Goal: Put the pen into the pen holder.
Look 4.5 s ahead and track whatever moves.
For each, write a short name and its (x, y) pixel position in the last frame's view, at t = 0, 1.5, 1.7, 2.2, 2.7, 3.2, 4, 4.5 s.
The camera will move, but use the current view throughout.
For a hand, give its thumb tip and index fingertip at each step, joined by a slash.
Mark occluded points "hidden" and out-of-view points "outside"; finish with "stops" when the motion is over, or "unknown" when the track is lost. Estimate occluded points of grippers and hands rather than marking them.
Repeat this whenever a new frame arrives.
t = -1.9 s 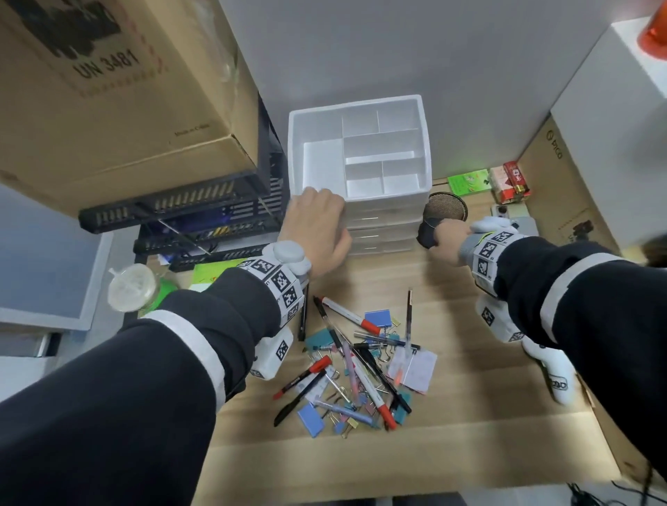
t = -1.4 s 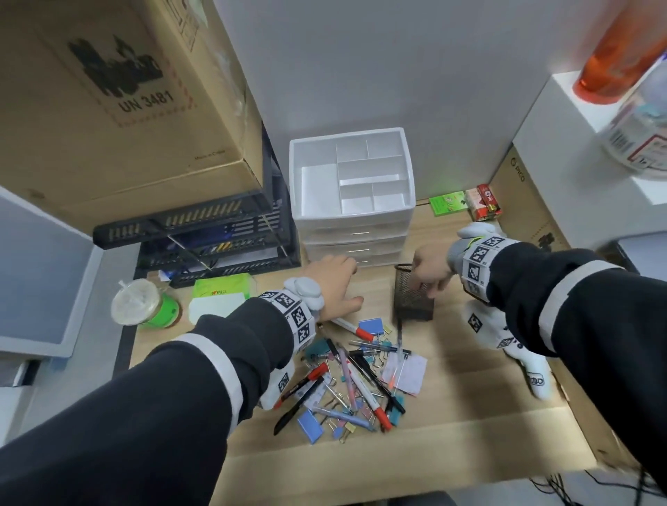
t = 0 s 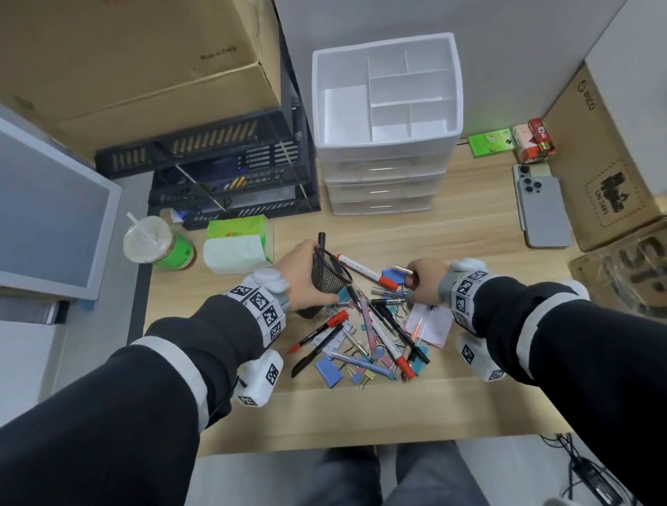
black mesh pen holder: (324, 276) (301, 284) (302, 279) (291, 288) (290, 285) (322, 276) (310, 258) (295, 282)
bunch of thin black and clear pens: (406, 280) (369, 293) (378, 281) (349, 265) (337, 252) (355, 222) (330, 244) (315, 269)
left hand: (342, 301)/(322, 257) (319, 306)/(296, 257) (321, 303)/(299, 253) (306, 309)/(287, 263) (305, 309)/(286, 268) (335, 301)/(318, 253) (321, 289)/(305, 235) (304, 310)/(288, 261)
right hand: (412, 296)/(412, 288) (384, 300)/(383, 302) (388, 291)/(394, 296) (352, 266)/(354, 270) (332, 261)/(339, 263) (349, 204)/(350, 207) (353, 228)/(354, 231) (376, 318)/(387, 324)

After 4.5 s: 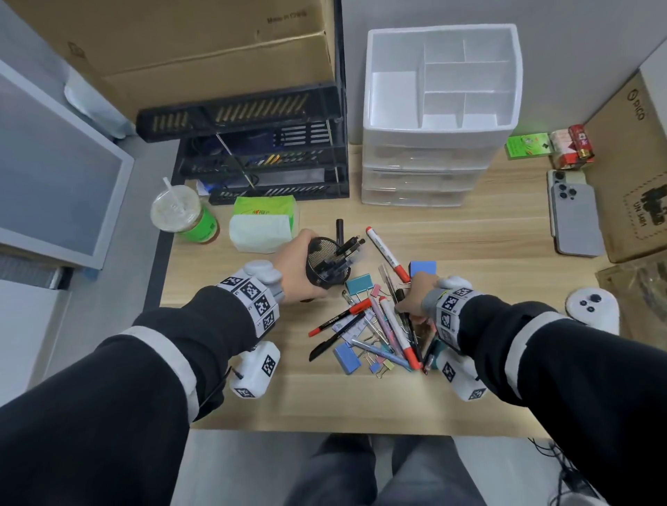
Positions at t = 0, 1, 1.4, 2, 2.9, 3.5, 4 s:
black mesh pen holder: (324, 264) (325, 263) (319, 268) (288, 279) (306, 265) (336, 266) (336, 261)
bunch of thin black and clear pens: (343, 254) (342, 254) (337, 258) (306, 267) (327, 252) hidden hidden
bunch of red and black pens: (339, 326) (339, 326) (339, 326) (331, 329) (375, 243) (371, 226) (361, 256)
left hand: (332, 293)/(319, 243) (332, 293)/(319, 242) (327, 298)/(312, 245) (297, 308)/(278, 256) (316, 296)/(300, 242) (347, 303)/(334, 249) (343, 296)/(331, 244)
right hand: (399, 309)/(409, 316) (387, 286)/(399, 290) (387, 279)/(395, 281) (351, 330)/(342, 320) (370, 254)/(367, 261) (353, 221)/(365, 243) (353, 233)/(354, 228)

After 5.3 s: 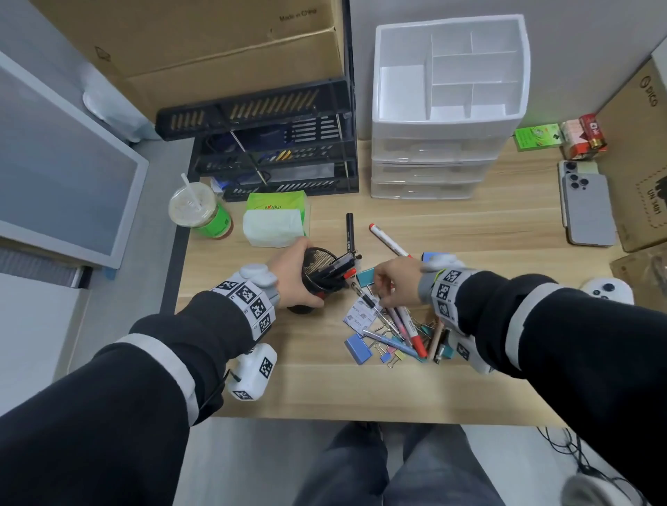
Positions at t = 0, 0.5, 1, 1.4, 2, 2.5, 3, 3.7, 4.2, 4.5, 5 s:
black mesh pen holder: (317, 274) (310, 290) (313, 290) (315, 293) (322, 292) (340, 284) (359, 277) (358, 275) (354, 274) (364, 268) (360, 266)
bunch of thin black and clear pens: (337, 265) (331, 279) (336, 280) (336, 283) (344, 282) (362, 273) (382, 268) (380, 267) (376, 270) hidden hidden
bunch of red and black pens: (342, 275) (333, 291) (339, 291) (340, 294) (348, 294) (367, 285) (387, 278) (386, 278) (382, 278) hidden hidden
bunch of pastel pens: (391, 339) (391, 339) (396, 344) (386, 320) (391, 315) (451, 268) (448, 293) (448, 285) (438, 207) (399, 221) (398, 235)
left hand: (329, 307)/(314, 252) (318, 322)/(305, 269) (324, 321)/(311, 268) (325, 323)/(312, 274) (334, 324)/(318, 275) (351, 315)/(337, 264) (370, 311)/(358, 258) (369, 311)/(357, 257) (362, 311)/(351, 253) (368, 303)/(361, 250) (368, 300)/(359, 246)
right hand: (383, 304)/(380, 295) (374, 313)/(372, 307) (377, 340)/(383, 332) (380, 316)/(390, 321) (391, 320)/(401, 320) (447, 279)/(453, 283) (434, 309)/(455, 319) (441, 305)/(451, 305) (417, 214)/(426, 227) (386, 224)/(394, 233) (403, 243)/(408, 243)

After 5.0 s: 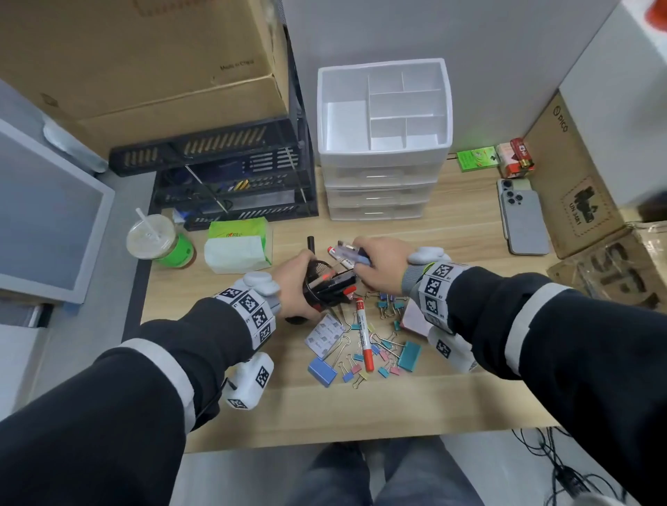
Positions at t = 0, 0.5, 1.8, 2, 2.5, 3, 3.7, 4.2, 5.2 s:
black mesh pen holder: (318, 288) (314, 297) (282, 297) (276, 288) (272, 288) (269, 295) (294, 292) (328, 278) (341, 259)
bunch of pastel pens: (349, 257) (326, 297) (288, 284) (280, 278) (275, 276) (271, 283) hidden hidden hidden
white marker with red cap: (354, 268) (354, 268) (354, 268) (345, 265) (343, 253) (309, 254) (330, 219) (341, 255) (344, 245)
white marker with red cap: (365, 335) (365, 335) (371, 337) (380, 305) (341, 257) (307, 258) (338, 208) (334, 263) (350, 242)
black marker: (311, 246) (311, 246) (311, 246) (311, 246) (311, 246) (308, 263) (318, 215) (325, 221) (338, 234)
left hand: (326, 320)/(317, 269) (316, 326)/(314, 281) (291, 325)/(275, 278) (286, 316)/(269, 270) (282, 312)/(265, 266) (280, 317)/(262, 275) (308, 318)/(287, 273) (339, 309)/(322, 260) (354, 285)/(337, 244)
right hand: (355, 263)/(360, 263) (340, 298)/(343, 291) (355, 334)/(369, 332) (349, 283)/(365, 296) (346, 272)/(354, 261) (308, 267)/(321, 263) (314, 202)/(310, 220) (321, 257)/(327, 251) (384, 217)/(379, 203)

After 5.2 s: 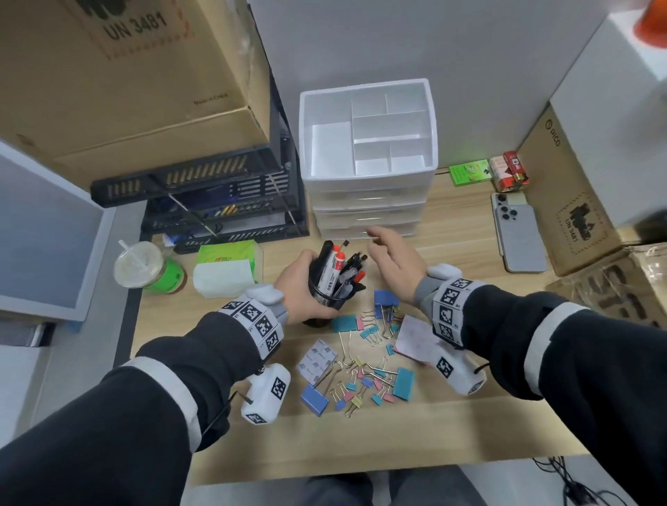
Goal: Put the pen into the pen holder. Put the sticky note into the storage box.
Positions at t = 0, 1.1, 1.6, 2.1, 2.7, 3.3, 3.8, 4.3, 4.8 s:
black mesh pen holder: (329, 285) (387, 277) (457, 218) (443, 201) (447, 195) stops
white marker with red cap: (331, 271) (404, 257) (465, 203) (447, 172) stops
white marker with red cap: (338, 268) (402, 263) (463, 212) (434, 184) hidden hidden hidden hidden hidden
black marker: (322, 264) (397, 248) (455, 198) (439, 170) (437, 163) hidden hidden hidden hidden
pale pink sticky note pad: (416, 339) (416, 339) (416, 339) (416, 339) (417, 343) (413, 346) (400, 329) (361, 293) (338, 242)
small patterned sticky note pack: (317, 361) (317, 361) (317, 361) (317, 361) (317, 361) (324, 366) (320, 366) (343, 296) (337, 251)
left hand: (342, 314)/(324, 270) (407, 302)/(397, 255) (365, 274)/(355, 259) (345, 278)/(337, 268) (342, 341)/(326, 322) (319, 352)/(320, 340) (319, 356)/(325, 347) (335, 295)/(329, 283) (338, 230)/(317, 236)
right hand: (370, 244)/(366, 227) (393, 294)/(395, 261) (448, 232)/(469, 208) (431, 202)/(459, 175) (410, 339)/(428, 324) (406, 350)/(415, 335) (396, 316)/(403, 315) (349, 269)/(345, 278) (340, 235)/(339, 227)

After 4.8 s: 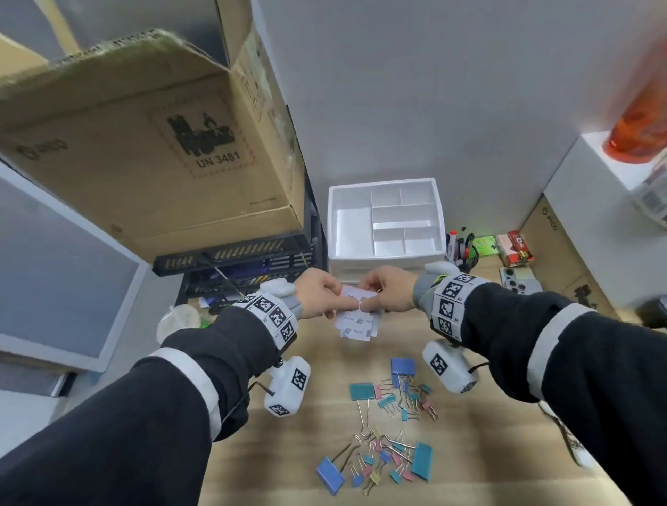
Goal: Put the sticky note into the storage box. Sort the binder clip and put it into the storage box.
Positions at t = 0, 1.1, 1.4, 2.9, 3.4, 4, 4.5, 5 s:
pale pink sticky note pad: (357, 311) (344, 230) (344, 218) (353, 222) stops
small patterned sticky note pack: (357, 320) (347, 227) (346, 216) (355, 217) stops
large blue binder clip: (403, 366) (403, 366) (403, 366) (410, 355) (405, 367) (408, 421) (410, 440) (431, 400)
large blue binder clip: (330, 475) (330, 475) (330, 475) (327, 474) (327, 443) (327, 409) (341, 380) hidden
large teal binder clip: (422, 460) (422, 460) (422, 460) (422, 460) (422, 460) (422, 460) (418, 455) (437, 414)
left hand: (358, 302)/(339, 305) (333, 247)/(329, 256) (333, 248)/(329, 259) (347, 470)/(328, 448) unknown
right hand: (360, 305)/(359, 298) (368, 241)/(361, 237) (364, 232)/(357, 227) (417, 374)/(403, 355) (405, 386)/(402, 366) (413, 465)/(411, 427) (416, 469)/(420, 441) (430, 427)/(430, 406)

